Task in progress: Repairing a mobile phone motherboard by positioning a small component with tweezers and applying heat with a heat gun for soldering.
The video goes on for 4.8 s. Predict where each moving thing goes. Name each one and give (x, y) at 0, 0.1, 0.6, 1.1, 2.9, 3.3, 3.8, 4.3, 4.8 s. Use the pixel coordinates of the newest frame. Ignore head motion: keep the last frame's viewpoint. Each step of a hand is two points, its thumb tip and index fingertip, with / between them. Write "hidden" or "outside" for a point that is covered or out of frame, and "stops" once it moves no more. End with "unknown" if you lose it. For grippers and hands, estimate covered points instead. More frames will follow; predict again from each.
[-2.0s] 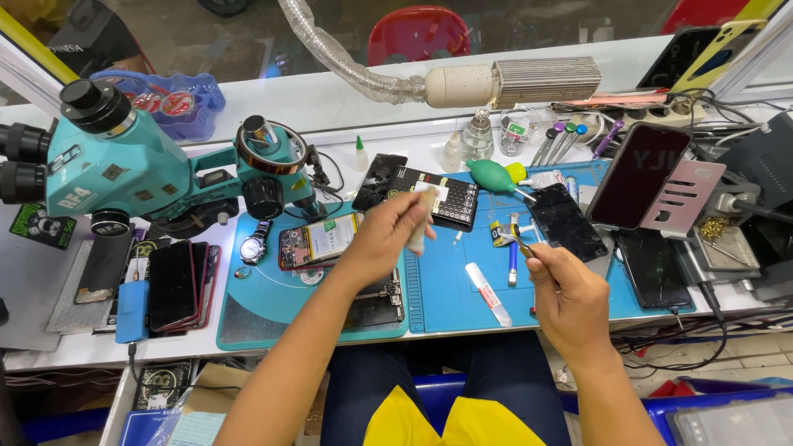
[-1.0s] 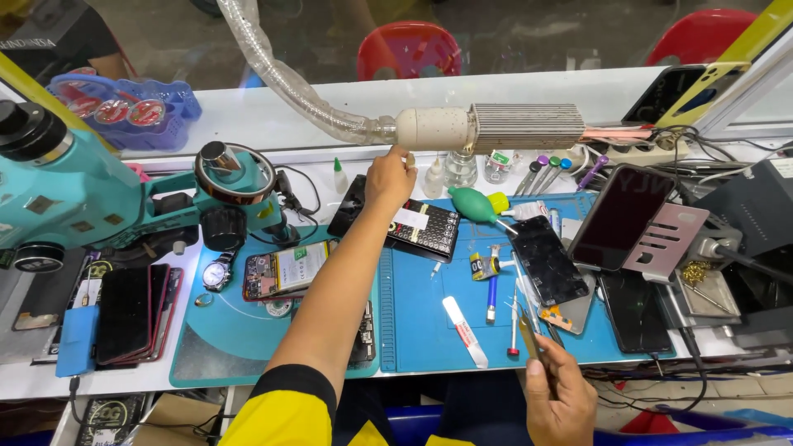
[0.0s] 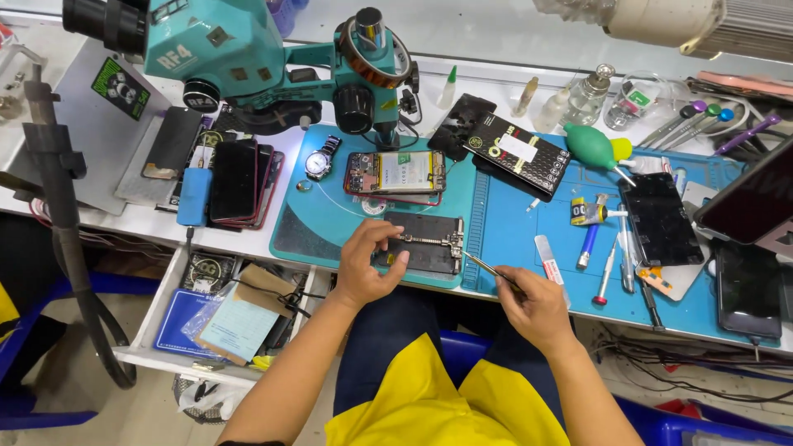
black heat gun with hose: (47, 142) (47, 142) (47, 142) (57, 146) hidden (352, 218) (421, 212) (421, 210) (423, 205)
left hand: (405, 249)/(403, 231) (401, 246)/(398, 227) (173, 208)/(171, 199) (50, 193)/(81, 187) unknown

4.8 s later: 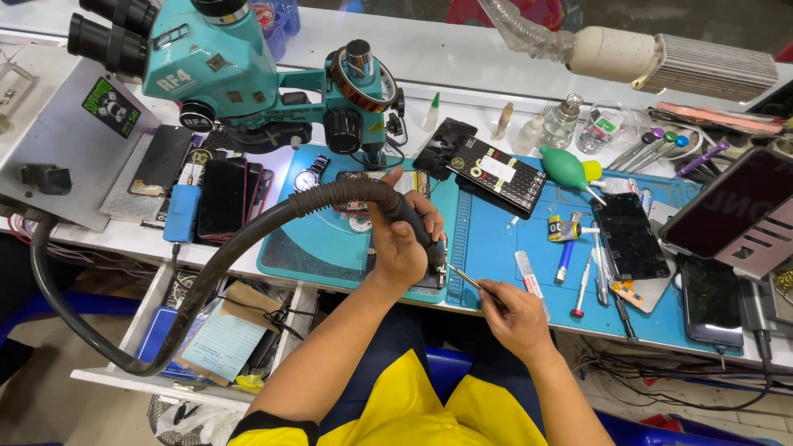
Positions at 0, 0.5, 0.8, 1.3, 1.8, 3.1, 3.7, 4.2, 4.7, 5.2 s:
metal tweezers: (472, 282) (472, 283) (473, 284) (475, 285) (473, 283) (483, 279) (484, 277) (485, 273) (479, 281) (475, 289)
right hand: (481, 293)/(478, 289) (481, 293)/(477, 288) (481, 293)/(477, 289) (479, 293)/(477, 289) (480, 293)/(477, 289) (495, 292)/(490, 286) (495, 291)/(489, 284) (496, 287)/(490, 280) (493, 293)/(481, 289) (489, 299)/(476, 295)

